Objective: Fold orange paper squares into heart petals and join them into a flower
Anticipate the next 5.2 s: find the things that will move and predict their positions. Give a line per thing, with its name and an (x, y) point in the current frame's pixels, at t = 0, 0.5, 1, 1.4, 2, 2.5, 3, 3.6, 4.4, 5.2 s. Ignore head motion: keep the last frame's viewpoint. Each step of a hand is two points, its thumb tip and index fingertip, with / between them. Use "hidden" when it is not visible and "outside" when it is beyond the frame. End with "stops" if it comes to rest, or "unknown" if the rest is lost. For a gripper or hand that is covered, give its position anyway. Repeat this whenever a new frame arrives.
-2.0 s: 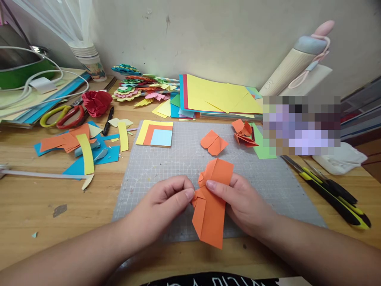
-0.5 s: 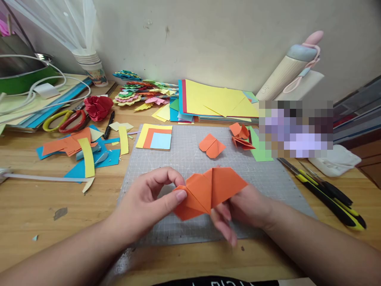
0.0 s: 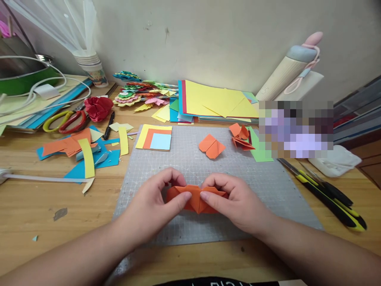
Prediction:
folded orange paper: (196, 199) (198, 194) (198, 201) (197, 199) (198, 204) (191, 189) (199, 182) (199, 183) (196, 173) (176, 182)
left hand: (189, 192)/(186, 190) (190, 189)/(185, 195) (194, 200)/(189, 207) (188, 193)/(184, 182) (192, 201)/(198, 205) (183, 206)/(188, 207) (188, 193)/(180, 186) (194, 190)/(183, 189) (191, 185)/(183, 190) (186, 183)/(190, 189)
right hand: (200, 195)/(207, 203) (202, 195)/(202, 195) (203, 198)/(204, 204) (205, 202)/(209, 205) (201, 205)/(203, 208) (216, 178)/(206, 210) (204, 188)/(192, 197) (204, 189)/(187, 195) (193, 199)/(186, 187) (199, 187)/(202, 206)

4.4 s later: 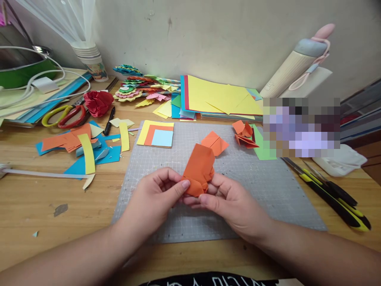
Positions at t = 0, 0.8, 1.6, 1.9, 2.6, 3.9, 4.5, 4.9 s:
folded orange paper: (199, 171) (178, 179) (179, 182) (179, 181) (185, 197) (196, 174) (201, 180) (204, 178)
left hand: (194, 182)/(185, 188) (189, 180)/(193, 187) (190, 180)/(193, 183) (194, 181)/(197, 188) (199, 206)/(202, 210) (199, 191)/(195, 208) (200, 195)/(195, 209) (194, 191)/(195, 184)
right hand: (196, 197)/(188, 184) (202, 185)/(205, 204) (200, 189)/(209, 203) (200, 184)/(208, 200) (201, 215)/(209, 224) (201, 197)/(206, 211) (202, 197)/(200, 208) (198, 195)/(196, 207)

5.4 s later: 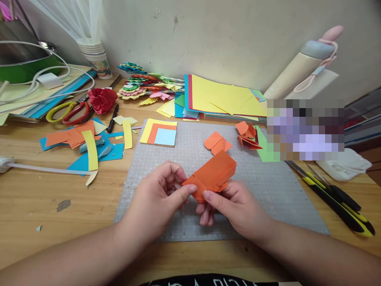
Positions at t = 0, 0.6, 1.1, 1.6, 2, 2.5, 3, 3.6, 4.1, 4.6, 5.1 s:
folded orange paper: (210, 176) (213, 180) (213, 183) (214, 186) (213, 187) (215, 189) (218, 181) (217, 186) (214, 187) (211, 187) (218, 181)
left hand: (197, 183)/(185, 182) (195, 181)/(185, 185) (198, 187)/(190, 191) (199, 185)/(186, 190) (197, 186)/(183, 187) (197, 189)/(181, 190) (209, 200)/(201, 202) (200, 195)/(197, 220) (200, 208)/(213, 214) (211, 229)/(222, 226) (217, 229)/(217, 223)
right hand: (203, 192)/(199, 203) (201, 197)/(195, 202) (206, 187)/(191, 202) (206, 190)/(191, 207) (207, 193)/(192, 210) (199, 204)/(196, 210) (205, 192)/(200, 203) (206, 200)/(199, 210) (208, 197)/(209, 221) (204, 206)/(222, 221) (211, 201)/(229, 218)

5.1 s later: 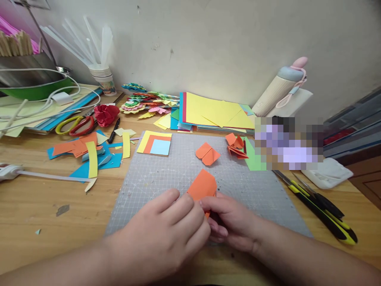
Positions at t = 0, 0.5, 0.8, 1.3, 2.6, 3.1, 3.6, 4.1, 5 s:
folded orange paper: (203, 188) (202, 187) (202, 188) (199, 190) (196, 213) (200, 218) (199, 224) (210, 201) (186, 180)
left hand: (198, 230)/(200, 225) (196, 226)/(194, 226) (199, 227)/(195, 228) (199, 231)/(194, 230) (191, 195)/(188, 201) (190, 200)/(187, 205) (188, 203)/(188, 209) (182, 190)/(179, 195) (186, 178)/(185, 181)
right hand: (196, 206)/(212, 221) (195, 208)/(208, 219) (195, 206)/(204, 217) (194, 207)/(204, 218) (196, 198)/(197, 202) (195, 201)/(202, 208) (194, 199)/(202, 210) (208, 175)/(217, 186) (202, 179)/(201, 184)

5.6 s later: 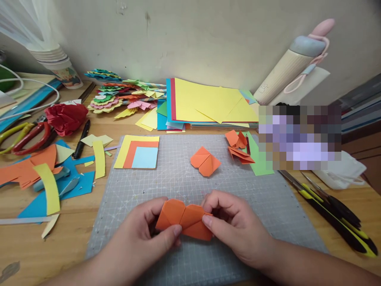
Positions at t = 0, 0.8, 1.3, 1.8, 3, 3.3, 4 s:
folded orange paper: (185, 218) (189, 230) outside (192, 233) (199, 248) (196, 250) (198, 243)
left hand: (184, 226)/(182, 232) (182, 227)/(186, 224) (195, 266)/(194, 285) (182, 224)/(179, 234) (187, 239)/(191, 234) (189, 230)/(184, 239) (193, 237)/(189, 228)
right hand: (203, 219)/(210, 223) (207, 229)/(215, 242) (194, 253)/(193, 251) (198, 231)/(196, 229) (198, 226)/(207, 238) (194, 234)/(202, 245) (196, 228)/(207, 240)

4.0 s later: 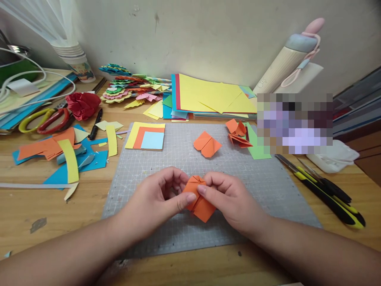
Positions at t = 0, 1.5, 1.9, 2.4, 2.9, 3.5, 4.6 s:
folded orange paper: (199, 199) (191, 198) (190, 207) (188, 207) (189, 208) (190, 210) (186, 214)
left hand: (196, 193)/(192, 190) (194, 190)/(193, 196) (196, 201)/(188, 206) (192, 202)/(191, 212) (193, 201)/(190, 212) (195, 204)/(191, 215) (195, 202)/(185, 204)
right hand: (198, 188)/(207, 200) (193, 189)/(195, 202) (195, 195)/(200, 203) (197, 200)/(203, 203) (197, 195)/(203, 200) (197, 196)/(202, 201) (199, 219)/(216, 227)

